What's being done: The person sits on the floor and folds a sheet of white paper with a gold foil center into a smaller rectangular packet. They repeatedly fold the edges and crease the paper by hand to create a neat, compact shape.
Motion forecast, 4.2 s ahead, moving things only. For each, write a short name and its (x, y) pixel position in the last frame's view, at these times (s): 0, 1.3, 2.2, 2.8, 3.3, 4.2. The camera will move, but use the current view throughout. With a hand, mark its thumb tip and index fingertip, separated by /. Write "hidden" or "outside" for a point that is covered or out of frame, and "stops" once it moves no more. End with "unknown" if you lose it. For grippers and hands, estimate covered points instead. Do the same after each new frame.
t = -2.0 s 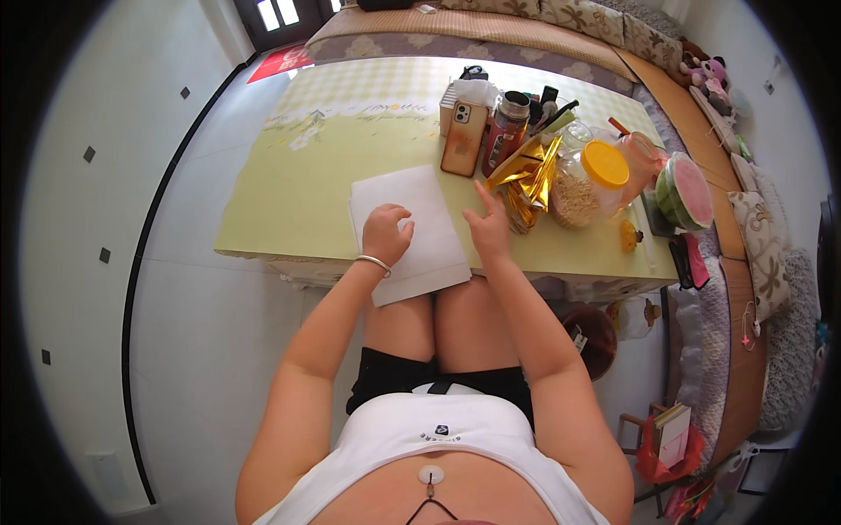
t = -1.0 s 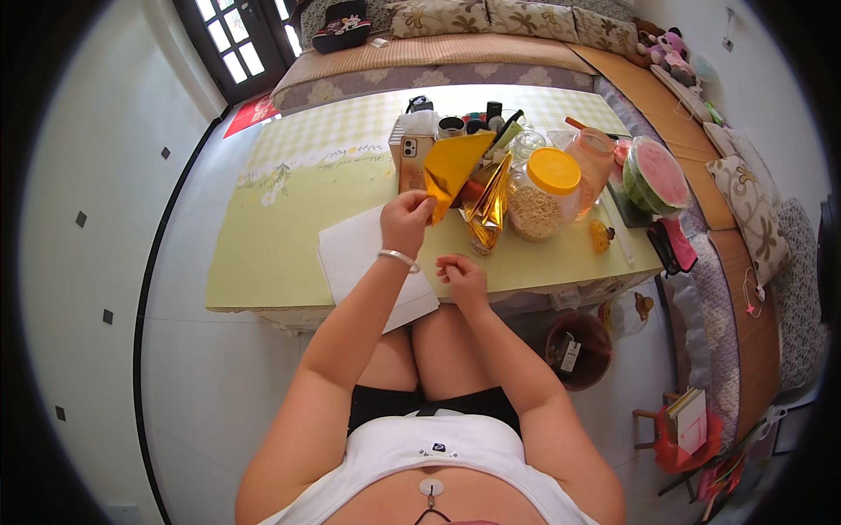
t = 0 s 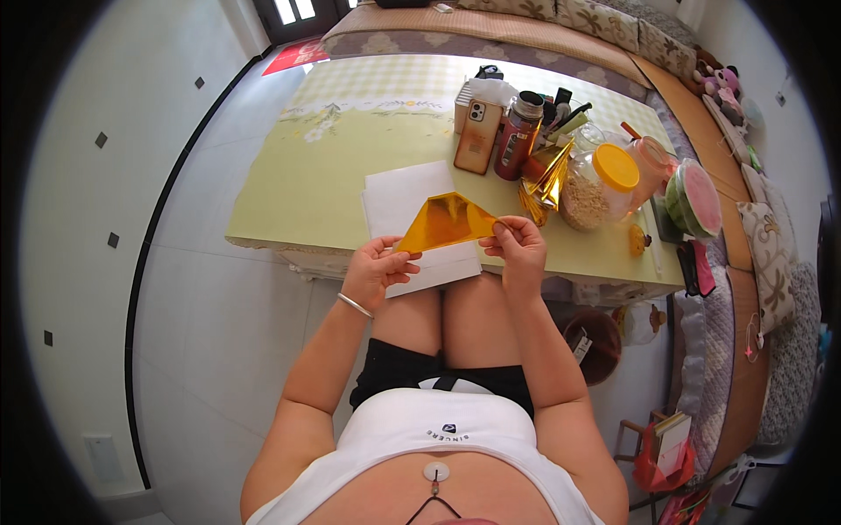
folded gold foil piece: (447, 222) (448, 247) (547, 173) (551, 176) (548, 168) (537, 164)
left hand: (401, 248)/(407, 241) (401, 258)/(401, 251) (523, 181)/(524, 186) (528, 179)/(532, 185) (524, 184)/(532, 181) (514, 177)/(521, 179)
right hand: (501, 224)/(498, 219) (494, 244)/(490, 242) (489, 247)/(489, 245) (483, 249)/(491, 251) (485, 248)/(492, 249) (540, 158)/(550, 146)

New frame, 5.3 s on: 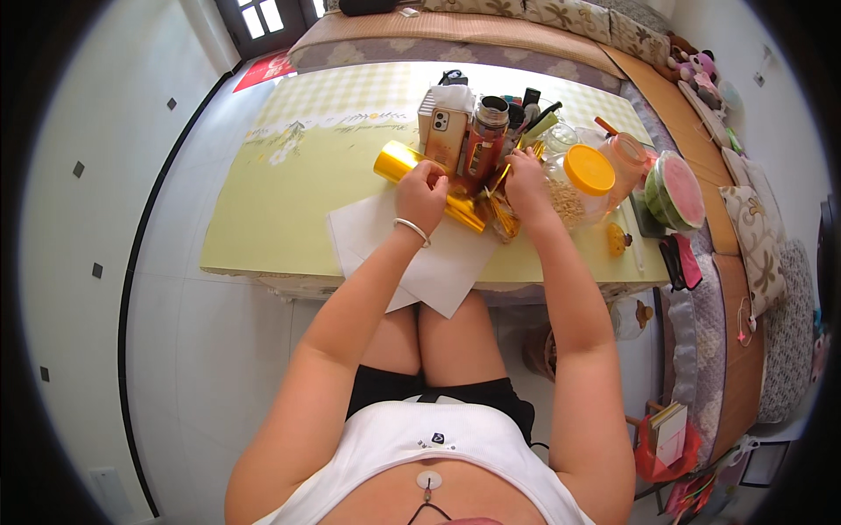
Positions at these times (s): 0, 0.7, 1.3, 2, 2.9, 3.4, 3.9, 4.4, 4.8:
folded gold foil piece: (503, 177) (498, 163) (524, 158) (523, 162) (524, 159) (515, 167) stops
gold foil sheet with white back: (427, 190) (427, 190) (427, 190) (427, 190) (427, 190) (452, 198) (439, 205) (390, 250) (338, 272)
pile of folded gold foil pieces: (503, 210) (520, 173) (518, 189) (529, 175) (510, 195) (501, 205) (510, 204) stops
left hand: (443, 178)/(440, 176) (473, 191)/(469, 185) (496, 156)/(492, 156) (500, 199)/(499, 200) (511, 209)/(511, 206) (418, 200)/(429, 172) (425, 208)/(438, 194) (388, 256)/(386, 211) (415, 275)/(372, 229)
right hand: (509, 172)/(503, 164) (497, 197)/(504, 186) (495, 214)/(501, 196) (512, 173)/(510, 168) (491, 153)/(499, 168) (504, 192)/(500, 175) (477, 247)/(467, 237) (442, 256)/(435, 241) (424, 249)/(419, 245)

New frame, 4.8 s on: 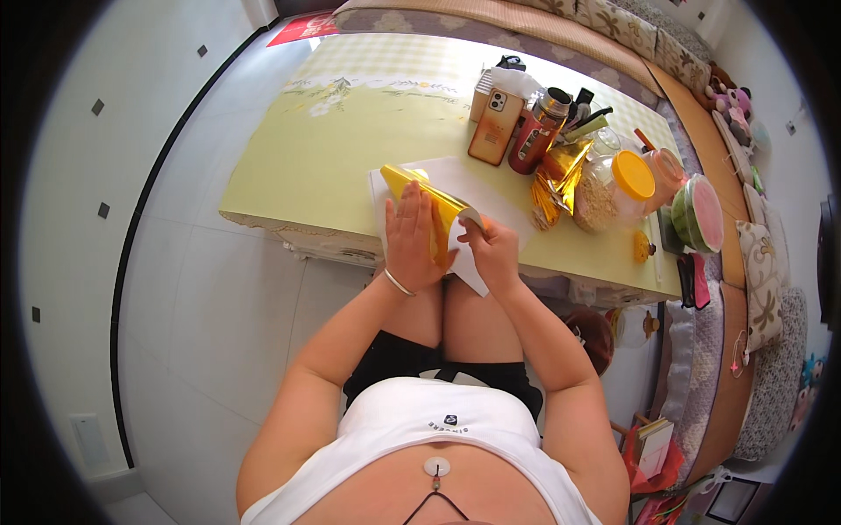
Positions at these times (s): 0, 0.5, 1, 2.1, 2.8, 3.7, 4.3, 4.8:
gold foil sheet with white back: (440, 217) (462, 207) (451, 240) (427, 211) (428, 212) (427, 197) (423, 211) (427, 180)
stack of white-backed foil sheets: (399, 219) (399, 219) (399, 219) (408, 251) (427, 225) (422, 229) (420, 223) (426, 192)
left hand: (457, 245)/(425, 191) (429, 260)/(424, 215) (417, 250)/(425, 245) (370, 222)/(378, 235) (389, 225)/(401, 236) (402, 247)/(395, 246) (394, 249)/(400, 239) (374, 184)/(368, 159)
right hand: (470, 221)/(464, 217) (485, 202)/(470, 189) (499, 260)/(481, 228) (438, 259)/(428, 238) (440, 262)/(429, 239) (458, 226)/(450, 207) (434, 261)/(427, 229) (484, 194)/(479, 189)

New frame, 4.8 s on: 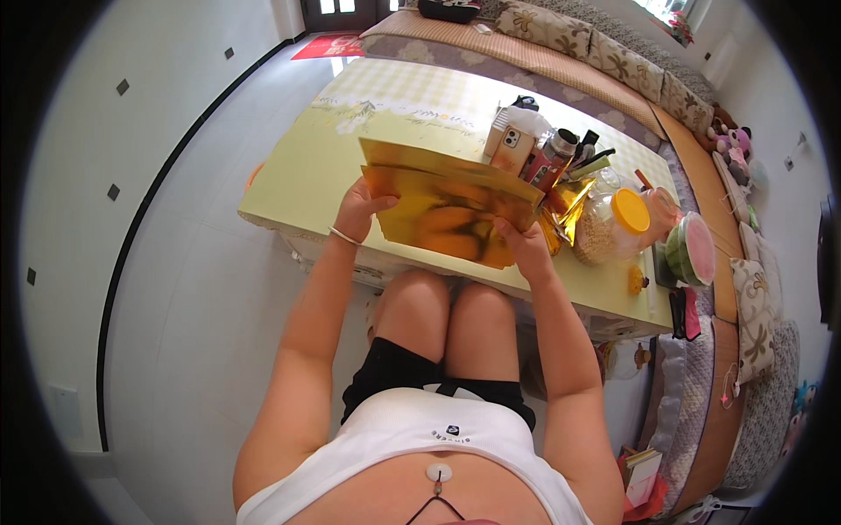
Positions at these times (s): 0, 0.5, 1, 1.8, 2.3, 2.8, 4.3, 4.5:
gold foil sheet with white back: (447, 203) (465, 222) (466, 196) (439, 195) (447, 232) (445, 230) (444, 216) (443, 218)
stack of white-backed foil sheets: (447, 214) (470, 225) (475, 197) (448, 195) (455, 230) (453, 238) stops
left hand: (396, 203)/(393, 179) (414, 205)/(423, 200) (415, 190)/(417, 179) (398, 151)/(405, 168) (411, 230)/(405, 205) (396, 268)/(408, 261) (405, 228)/(402, 211) (406, 229)/(406, 219)
right hand: (496, 222)/(491, 217) (506, 221)/(504, 210) (507, 211)/(506, 201) (481, 224)/(475, 202) (443, 274)/(441, 252) (444, 274)/(442, 252) (481, 231)/(489, 239) (481, 231)/(489, 238)

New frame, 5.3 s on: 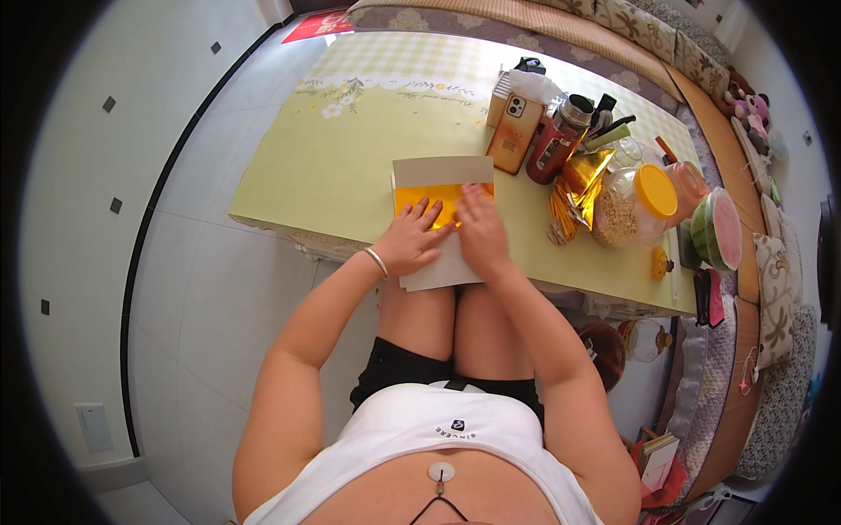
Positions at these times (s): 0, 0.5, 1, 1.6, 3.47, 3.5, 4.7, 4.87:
gold foil sheet with white back: (443, 198) (435, 212) (431, 219) (439, 225) (441, 238) (441, 238) (450, 231) (460, 235)
left hand: (433, 256)/(442, 222) (398, 211)/(394, 188) (397, 211)/(396, 213) (401, 219)/(398, 224) (415, 269)/(405, 228) (414, 266)/(405, 227) (448, 245)/(453, 238) (433, 236)/(441, 236)
right hand: (453, 230)/(459, 202) (474, 214)/(478, 195) (477, 201)/(476, 201) (484, 208)/(480, 218) (480, 263)/(479, 239) (480, 262)/(479, 239) (486, 258)/(481, 240) (503, 263)/(498, 230)

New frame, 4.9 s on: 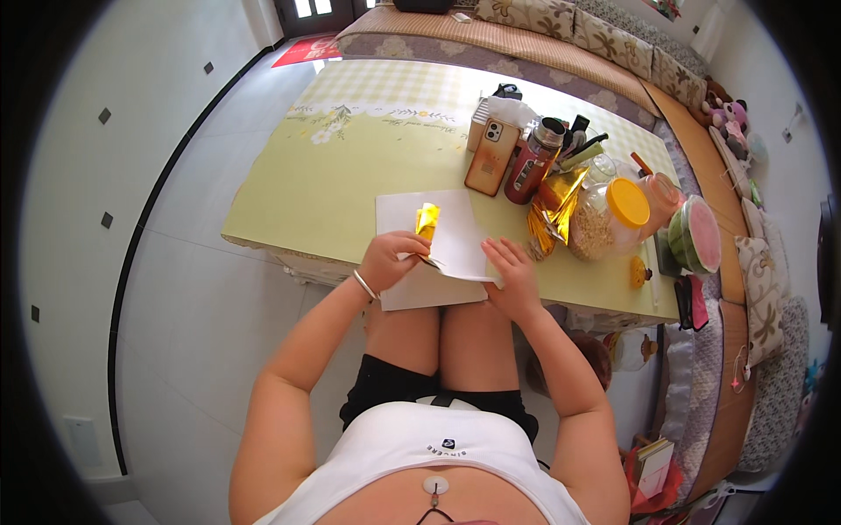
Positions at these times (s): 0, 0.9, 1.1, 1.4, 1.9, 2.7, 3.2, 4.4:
gold foil sheet with white back: (444, 253) (427, 247) (428, 244) (427, 243) (432, 238) (426, 239) (427, 239) (414, 226)
left hand: (419, 255)/(427, 254) (408, 275)/(407, 270) (403, 271)/(403, 265) (401, 246)/(394, 243) (405, 231)/(397, 217) (438, 277)/(435, 239) (424, 280)/(422, 236) (428, 250)/(421, 254)
right hand: (486, 279)/(481, 248) (443, 273)/(446, 270) (452, 266)/(457, 262) (456, 243)/(461, 243) (460, 235)/(471, 242) (463, 234)/(473, 234) (443, 272)/(450, 237) (452, 245)/(457, 237)

